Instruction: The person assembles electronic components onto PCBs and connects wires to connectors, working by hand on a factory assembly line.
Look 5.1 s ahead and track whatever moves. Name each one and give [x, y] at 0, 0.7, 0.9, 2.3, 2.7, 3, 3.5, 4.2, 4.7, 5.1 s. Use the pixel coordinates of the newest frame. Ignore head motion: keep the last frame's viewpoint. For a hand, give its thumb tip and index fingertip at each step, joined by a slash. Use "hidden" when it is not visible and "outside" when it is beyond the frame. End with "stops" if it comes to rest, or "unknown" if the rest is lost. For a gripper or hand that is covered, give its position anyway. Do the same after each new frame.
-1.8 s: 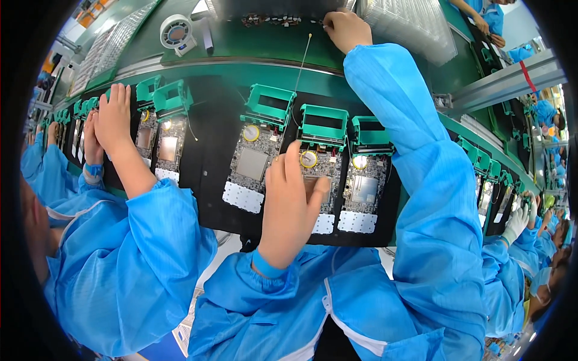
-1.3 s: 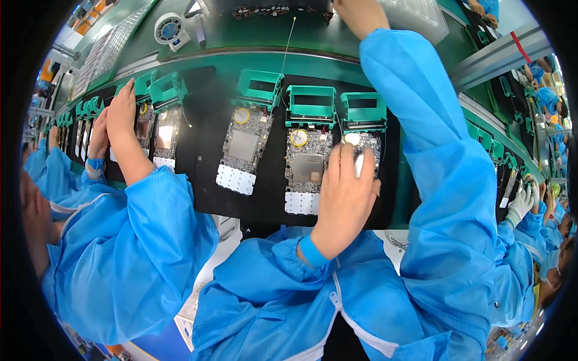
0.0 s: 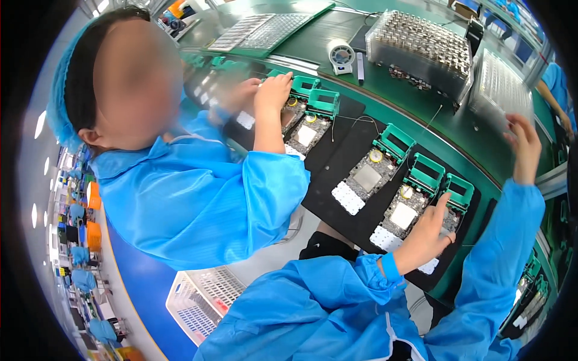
black foam mat: [396, 199] [396, 199] [396, 199] [396, 199] [396, 199] [396, 199] [396, 199] [399, 195] [405, 212] [451, 233]
circuit board with green bracket: [371, 171] [371, 171] [371, 171] [371, 171] [371, 171] [371, 171] [371, 171] [365, 167] [390, 188] [440, 218]
circuit board with green bracket: [407, 204] [407, 204] [407, 204] [407, 204] [407, 204] [407, 204] [407, 204] [401, 199] [415, 216] [451, 239]
circuit board with green bracket: [447, 219] [440, 214] [441, 214] [436, 219] [434, 217] [434, 220] [434, 216] [432, 218] [449, 241] [476, 257]
small wired electronic component: hidden [453, 191] [455, 192] [452, 199] [453, 198] [457, 202] hidden hidden hidden hidden
left hand: [450, 237]/[446, 195] [444, 213]/[448, 188] [444, 212]/[448, 187] [451, 206]/[445, 189] [450, 204]/[445, 188] [446, 222]/[442, 188] [349, 169]/[335, 147] [339, 162]/[327, 141] [360, 179]/[357, 159] [370, 225]/[383, 189]
right hand: [515, 125]/[510, 117] [461, 199]/[457, 190] [462, 198]/[459, 190] [459, 204]/[456, 196] [462, 199]/[459, 191] [462, 205]/[461, 194] [436, 266]/[456, 248] [435, 256]/[441, 252] [448, 273]/[458, 265] [482, 289]/[493, 277]

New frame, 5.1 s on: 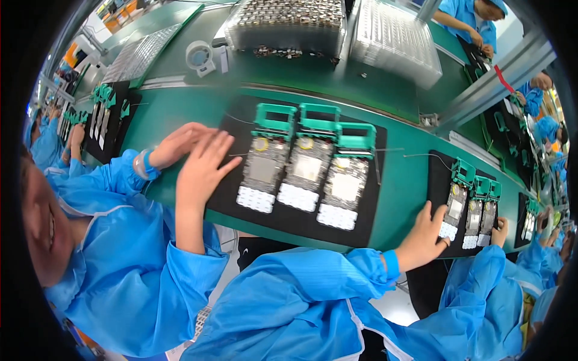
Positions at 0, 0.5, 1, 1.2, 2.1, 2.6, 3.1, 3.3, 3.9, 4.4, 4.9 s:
black foam mat: [468, 208] [456, 206] hidden hidden hidden hidden hidden hidden hidden hidden hidden
circuit board with green bracket: [310, 158] [310, 158] [310, 158] [310, 158] [344, 168] [349, 170] [347, 170] [346, 167] [343, 175] [343, 170] [345, 170]
small wired electronic component: hidden hidden hidden [400, 80] [416, 137] [379, 144] [357, 147] [356, 146] [354, 152] stops
left hand: [446, 240]/[442, 205] [319, 195]/[311, 172] [272, 183]/[267, 175] [327, 202]/[322, 189] [347, 181]/[334, 138] [350, 171]/[338, 140] [348, 161]/[337, 142] [346, 163]/[335, 143] [338, 175]/[335, 151] [345, 167]/[340, 146] [348, 166]/[342, 146]
right hand: [493, 230]/[498, 218] [477, 150]/[479, 137] [367, 69]/[370, 65] [394, 74]/[397, 73] [422, 137]/[417, 125] [380, 146]/[375, 135] [359, 152]/[355, 143] [359, 152]/[356, 143] [360, 155]/[356, 146] stops

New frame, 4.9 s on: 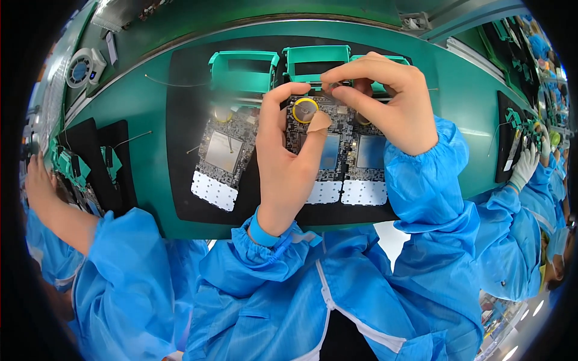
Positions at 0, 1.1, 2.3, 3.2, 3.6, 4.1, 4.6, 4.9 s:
circuit board with green bracket: [321, 131] [319, 134] [318, 132] [303, 131] stops
circuit board with green bracket: [370, 140] [370, 140] [370, 140] [367, 136] [367, 118] [384, 133] [380, 131] [379, 130]
small wired electronic component: [330, 88] [322, 102] hidden hidden hidden hidden hidden hidden
small wired electronic component: hidden hidden hidden outside [401, 115] [393, 118] [390, 94] [385, 87]
left hand: [324, 115]/[306, 86] [322, 108]/[307, 95] [332, 108]/[303, 97] [378, 181]/[377, 142] [370, 142]/[368, 99] [393, 137]/[366, 93] [386, 124]/[367, 93] [384, 118]/[362, 91]
right hand: [341, 93]/[328, 79] [337, 104]/[321, 95] [341, 105]/[302, 80] outside [406, 122]/[403, 111] [397, 123]/[393, 114] [396, 99]/[394, 87] [388, 94]/[384, 81]

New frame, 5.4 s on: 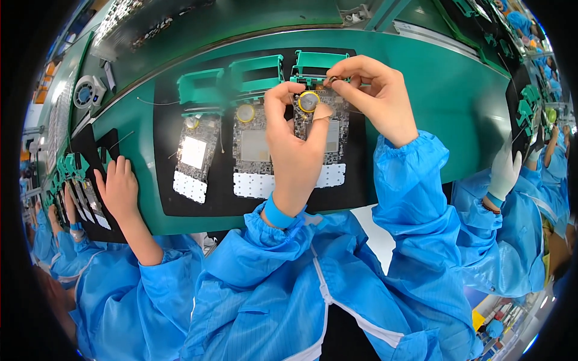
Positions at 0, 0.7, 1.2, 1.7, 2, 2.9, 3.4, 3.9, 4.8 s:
circuit board with green bracket: [256, 129] [256, 129] [256, 129] [256, 129] [256, 129] [256, 129] [256, 129] [256, 129] [269, 124]
circuit board with green bracket: [323, 120] [322, 122] [322, 122] [323, 121] [322, 121] [326, 127] [328, 125] [333, 125] [335, 127]
small wired electronic component: [331, 80] [327, 79] [326, 78] [328, 79] [323, 88] [325, 92] [328, 92] [333, 92] hidden
left hand: [325, 107]/[303, 89] [325, 103]/[303, 87] [326, 103]/[302, 86] [325, 103]/[302, 86] [324, 105]/[301, 86] [327, 100]/[295, 92] [331, 100]/[300, 92] [334, 103]/[308, 96] [155, 182]/[151, 158]
right hand: [333, 86]/[330, 74] [331, 84]/[328, 74] [331, 85]/[328, 73] [333, 85]/[328, 73] [334, 92]/[327, 82] [337, 93]/[329, 85] [339, 94]/[331, 86] [343, 96]/[334, 87] [361, 175]/[375, 156]

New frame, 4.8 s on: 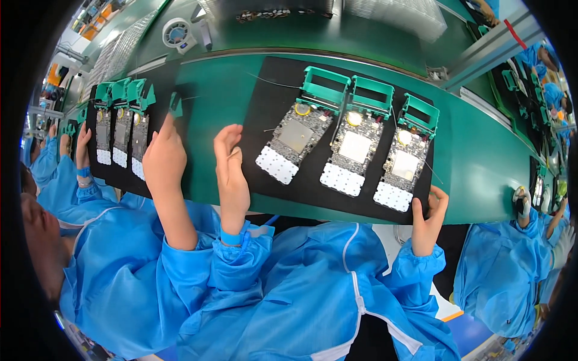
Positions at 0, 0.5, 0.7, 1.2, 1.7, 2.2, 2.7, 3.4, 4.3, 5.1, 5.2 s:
black foam mat: [339, 143] [380, 142] [402, 146] [189, 130] [189, 130] [189, 130] [189, 130] hidden hidden hidden hidden
circuit board with green bracket: [301, 127] [372, 139] [399, 146] [237, 134] [237, 134] [237, 134] hidden hidden hidden hidden hidden
circuit board with green bracket: [358, 137] [413, 145] [434, 153] [309, 137] [309, 137] [309, 137] hidden hidden hidden hidden hidden
circuit board with green bracket: [406, 155] [445, 155] [460, 161] [370, 145] [370, 145] [370, 145] hidden hidden hidden hidden hidden
circuit board with green bracket: [123, 125] [123, 125] [123, 125] [123, 125] [123, 125] [123, 125] [123, 125] [160, 127] [170, 132] stops
small wired electronic component: hidden hidden hidden hidden hidden hidden [224, 30] [194, 41] [217, 104] [242, 97] [244, 97]
left hand: [233, 149]/[236, 125] [310, 165]/[308, 135] [330, 175]/[327, 138] [223, 234]/[220, 226] [155, 165]/[145, 152] [167, 152]/[158, 140] [176, 137]/[168, 125] [215, 134]/[195, 122] [213, 124]/[209, 117] [217, 119]/[218, 108] [217, 119]/[219, 108]
right hand: [415, 200]/[429, 186] [466, 193]/[473, 184] [478, 197]/[484, 188] [383, 195]/[397, 179] [248, 160]/[256, 127] [278, 140]/[283, 124] [227, 29]/[228, 24] [197, 43]/[199, 38] [219, 108]/[218, 101] [243, 98]/[243, 93] [245, 96]/[245, 92]

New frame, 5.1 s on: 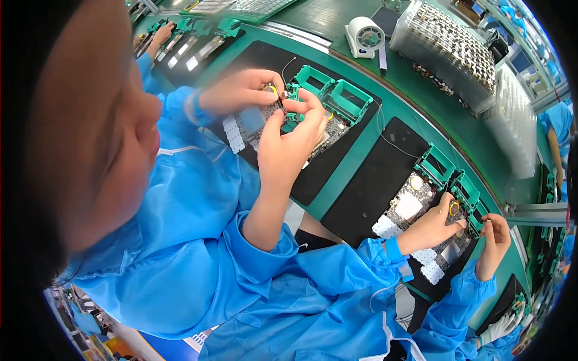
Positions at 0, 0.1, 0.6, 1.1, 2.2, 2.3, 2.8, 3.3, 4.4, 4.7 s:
circuit board with green bracket: [452, 227] [451, 227] [450, 228] [447, 224] [463, 223] stops
small wired electronic component: [485, 219] [485, 219] [484, 219] [480, 218] [463, 204] [463, 204] [464, 202] [458, 207] hidden hidden
right hand: [487, 222]/[487, 216] [489, 222]/[488, 216] [486, 222]/[487, 216] [483, 221]/[483, 215] [465, 208]/[466, 202] [465, 208]/[466, 202] [467, 207]/[467, 201] [462, 212]/[465, 204] [497, 183]/[499, 166] [475, 116]/[472, 109]

